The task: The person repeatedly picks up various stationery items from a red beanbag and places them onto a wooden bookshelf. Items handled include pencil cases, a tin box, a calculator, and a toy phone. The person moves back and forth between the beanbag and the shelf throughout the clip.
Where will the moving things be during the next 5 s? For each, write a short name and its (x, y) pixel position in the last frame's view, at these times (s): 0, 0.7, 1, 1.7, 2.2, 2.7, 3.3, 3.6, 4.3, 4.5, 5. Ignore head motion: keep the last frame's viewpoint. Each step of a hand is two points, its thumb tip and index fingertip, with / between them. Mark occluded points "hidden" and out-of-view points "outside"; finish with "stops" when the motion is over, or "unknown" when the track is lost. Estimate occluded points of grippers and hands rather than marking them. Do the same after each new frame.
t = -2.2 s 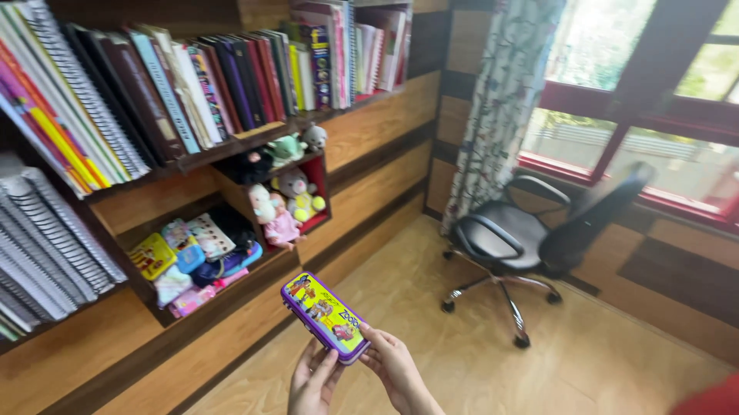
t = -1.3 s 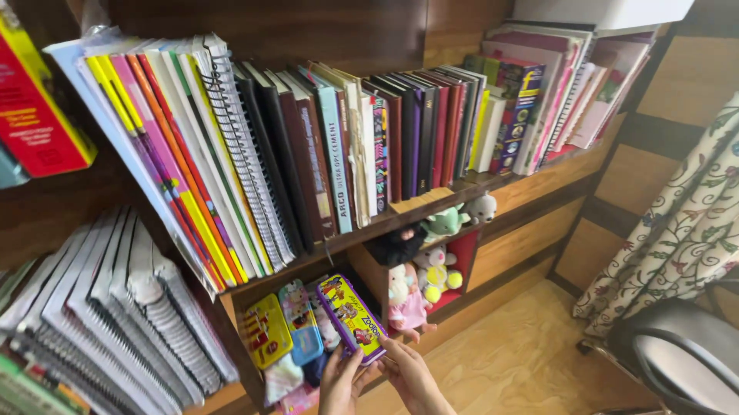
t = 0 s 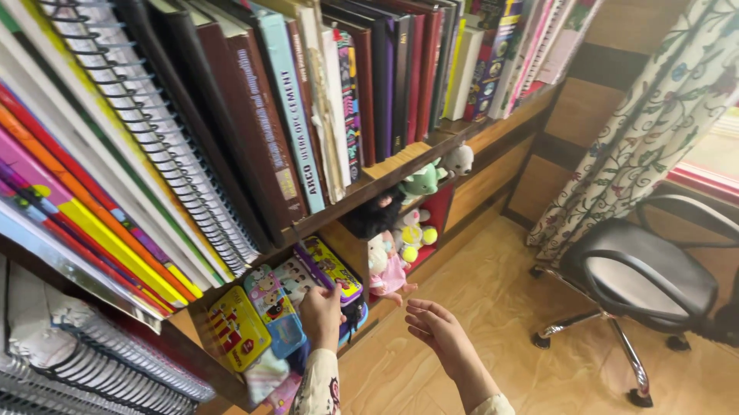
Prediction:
yellow and purple cartoon pencil case: (329, 270) (340, 280) stops
left hand: (339, 283)/(339, 297) (528, 318)/(515, 293) (628, 325)/(615, 300) outside outside unknown
right hand: (418, 311)/(408, 304) (699, 387)/(678, 370) outside outside outside unknown

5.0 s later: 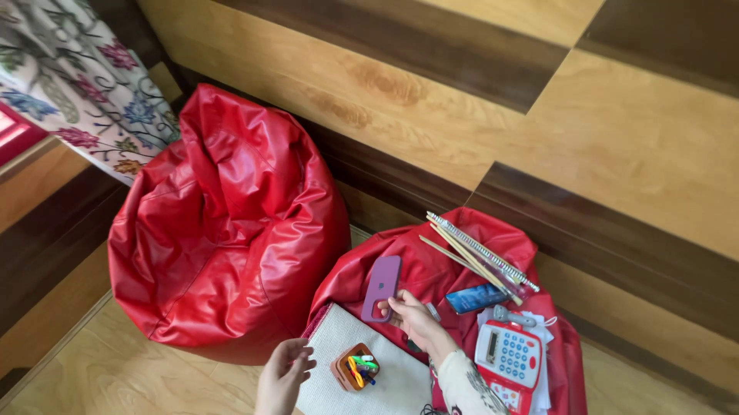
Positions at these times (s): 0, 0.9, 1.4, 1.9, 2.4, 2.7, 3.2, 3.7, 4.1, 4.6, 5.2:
purple phone case: (381, 288) outside hidden hidden hidden hidden hidden hidden hidden hidden hidden
left hand: (304, 353)/(307, 343) outside unknown
right hand: (390, 299)/(387, 299) outside unknown

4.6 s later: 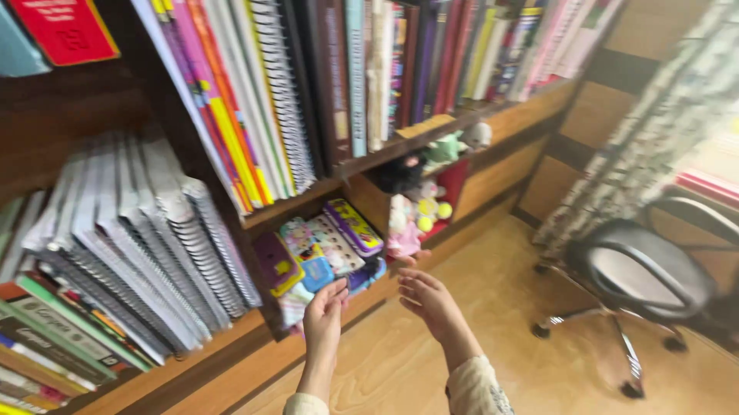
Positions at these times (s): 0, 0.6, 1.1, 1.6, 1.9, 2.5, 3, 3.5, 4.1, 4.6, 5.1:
left hand: (337, 301)/(343, 283) outside outside outside outside unknown
right hand: (409, 283)/(399, 273) outside outside unknown

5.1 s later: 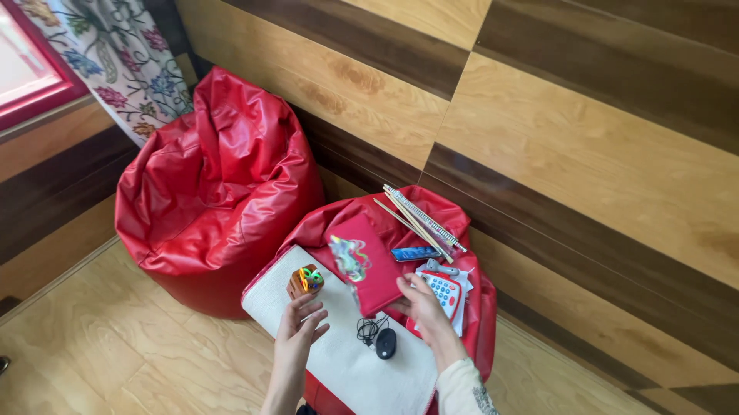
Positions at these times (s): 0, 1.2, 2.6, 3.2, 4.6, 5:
red embroidered pouch: (365, 263) outside hidden hidden hidden hidden

